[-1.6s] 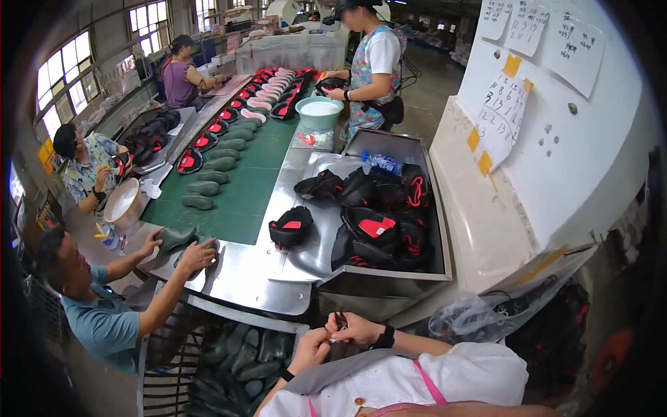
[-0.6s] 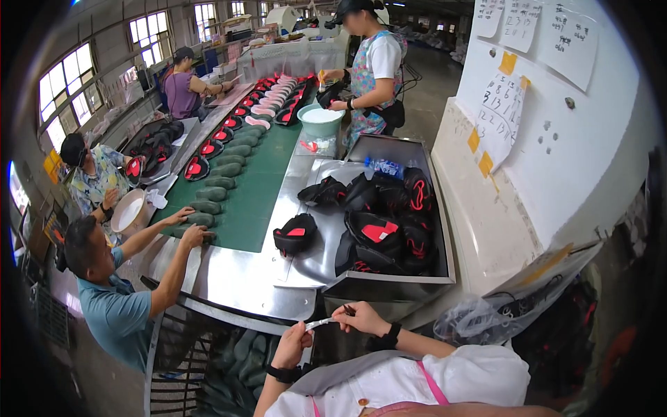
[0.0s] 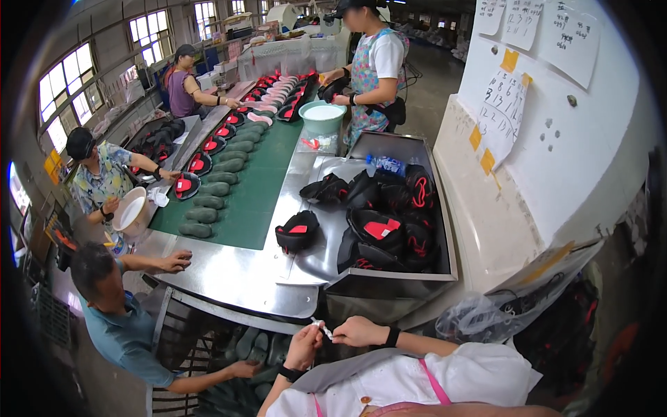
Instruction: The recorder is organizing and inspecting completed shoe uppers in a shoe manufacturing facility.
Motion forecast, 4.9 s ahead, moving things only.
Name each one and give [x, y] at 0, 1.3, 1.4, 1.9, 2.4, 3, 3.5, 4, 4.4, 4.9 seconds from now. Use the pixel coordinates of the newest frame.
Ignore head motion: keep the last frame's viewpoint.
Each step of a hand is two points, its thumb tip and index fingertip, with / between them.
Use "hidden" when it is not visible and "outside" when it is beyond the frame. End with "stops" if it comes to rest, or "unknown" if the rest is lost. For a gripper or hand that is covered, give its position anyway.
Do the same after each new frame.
knotted white string: [325, 330] [328, 332] [329, 334] [329, 339] [325, 338] [334, 348] [329, 339] [334, 333] stops
left hand: [315, 326]/[325, 325] [332, 335]/[335, 341] [334, 337]/[336, 343] [331, 339]/[334, 342] [328, 337]/[333, 342] [334, 340]/[339, 349] [331, 342]/[336, 344] [336, 338]/[335, 333] stops

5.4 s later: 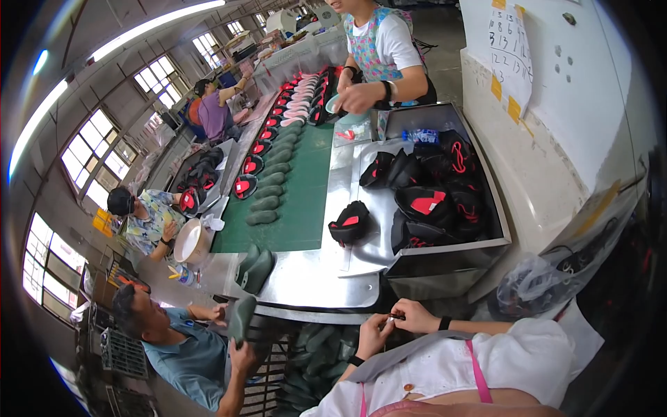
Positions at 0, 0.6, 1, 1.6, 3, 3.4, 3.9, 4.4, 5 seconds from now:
small black thread snips: [397, 316] [395, 310] hidden hidden [431, 321] [474, 352] [525, 398] [514, 410] outside
knotted white string: [390, 320] [388, 318] [392, 316] [393, 316] [422, 325] [462, 353] [510, 389] [494, 412] outside
left hand: [393, 322]/[390, 318] [389, 320]/[393, 318] [393, 319]/[395, 318] [396, 319]/[393, 315] [420, 323]/[424, 326] [460, 357]/[465, 348] [494, 389]/[495, 388] [481, 410]/[482, 408] outside
right hand: [395, 320]/[396, 314] [392, 317]/[394, 308] [394, 317]/[396, 312] [397, 316]/[398, 310] [423, 328]/[425, 328] [467, 353]/[471, 348] [528, 387]/[522, 394] [501, 414]/[500, 412] outside

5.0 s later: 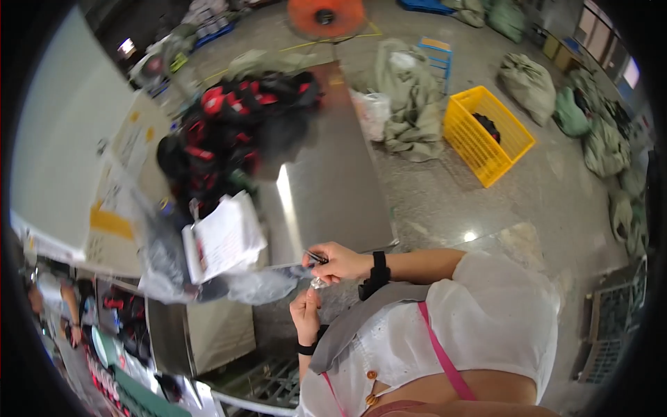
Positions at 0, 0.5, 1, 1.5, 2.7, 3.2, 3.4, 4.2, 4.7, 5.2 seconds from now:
small black thread snips: [317, 257] [514, 164] [464, 161] [389, 92] hidden hidden hidden [569, 132] [459, 257] hidden
knotted white string: [318, 283] [506, 163] [457, 158] [386, 96] hidden hidden hidden hidden hidden hidden
bundle of black and red shoe uppers: [487, 129] [487, 129] [487, 129] [487, 129] [479, 132] [511, 94] [525, 71] [534, 236] [459, 303] [403, 348]
left hand: [311, 290]/[316, 305] [538, 156]/[541, 146] [478, 99]/[482, 93] [417, 144]/[413, 146] [448, 177]/[446, 178] unknown
right hand: [316, 273]/[310, 268] [510, 167]/[508, 164] [462, 163]/[460, 165] [386, 93]/[383, 94] [478, 134]/[479, 135] [512, 70]/[512, 70] [517, 39]/[515, 36] [559, 140]/[566, 144] [447, 274]/[456, 280] [354, 289]/[351, 292]

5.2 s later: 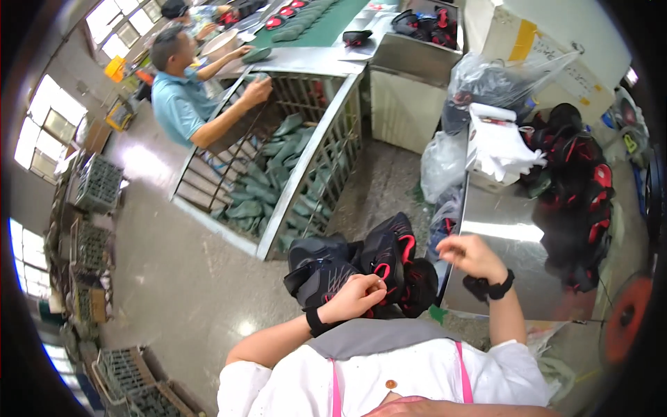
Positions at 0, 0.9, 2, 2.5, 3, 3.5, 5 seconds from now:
bundle of black and red shoe uppers: [360, 271] [358, 133] [378, 179] [371, 196] [374, 206] [364, 200] [383, 332]
left hand: [384, 292]/[380, 295] [383, 227]/[379, 220] [377, 236]/[376, 237] [370, 238]/[366, 241] [367, 245]/[366, 243] [373, 253]/[367, 252] [353, 306]/[352, 304]
right hand: [447, 254]/[444, 250] [423, 219]/[426, 215] [508, 90]/[494, 96] [513, 53]/[508, 59] [588, 142]/[577, 129] [604, 196]/[593, 185] [362, 304]/[368, 296]

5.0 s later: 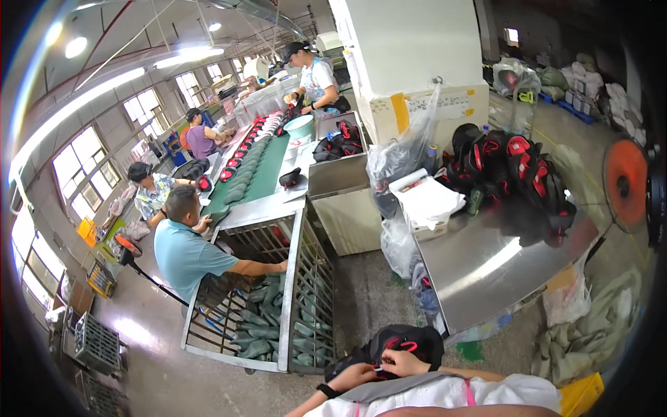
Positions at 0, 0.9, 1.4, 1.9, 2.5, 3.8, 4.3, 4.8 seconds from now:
bundle of black and red shoe uppers: [388, 352] [370, 314] [427, 321] [426, 285] [497, 260] [490, 255] [493, 264] [492, 246]
white tie string: hidden [393, 330] [436, 336] [430, 296] hidden [514, 286] [505, 287] [515, 259]
left hand: [375, 374]/[375, 375] [350, 363]/[316, 335] [393, 374]/[378, 347] [410, 352]/[381, 324] [467, 312]/[448, 294] [458, 310]/[447, 300] [444, 306]/[434, 298] [461, 262]/[460, 246]
right hand: [381, 367]/[383, 360] [418, 326]/[425, 324] [462, 322]/[471, 322] [455, 274]/[462, 274] [531, 307]/[534, 309] [532, 289]/[527, 285] [533, 293]/[528, 296] [538, 269]/[534, 265]

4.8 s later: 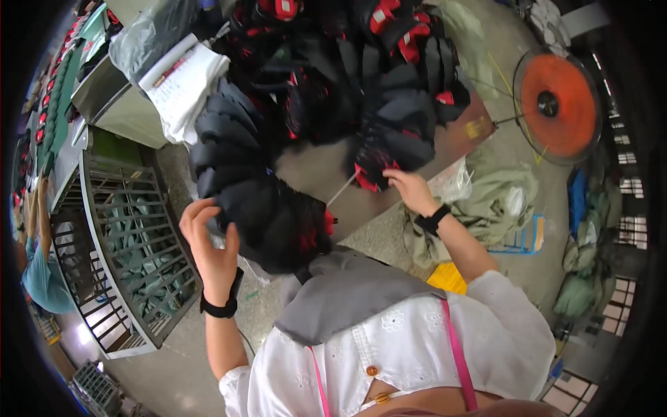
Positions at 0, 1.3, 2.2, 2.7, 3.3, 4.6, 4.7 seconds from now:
small black thread snips: hidden hidden [339, 87] [298, 110] hidden [391, 51] [403, 44]
bundle of black and red shoe uppers: [297, 167] [324, 138] [323, 148] [310, 145] [305, 146] [318, 146] [318, 146]
white tie string: [343, 189] [293, 94] [296, 105] [292, 72] [281, 68] [374, 50] [389, 39]
single black and red shoe upper: hidden [332, 70] [324, 78] [317, 70] [317, 68] [365, 45] [370, 42]
left hand: [230, 228]/[217, 209] [211, 129]/[212, 127] [297, 116]/[290, 112] [286, 96]/[286, 102] [288, 92]/[293, 96] [346, 94]/[318, 70] [358, 107]/[336, 77]
right hand: [393, 185]/[386, 175] [383, 77]/[373, 75] [349, 84]/[351, 78] [314, 119]/[312, 108] [294, 110]/[302, 108] [373, 50]/[364, 52] [384, 43]/[375, 45]

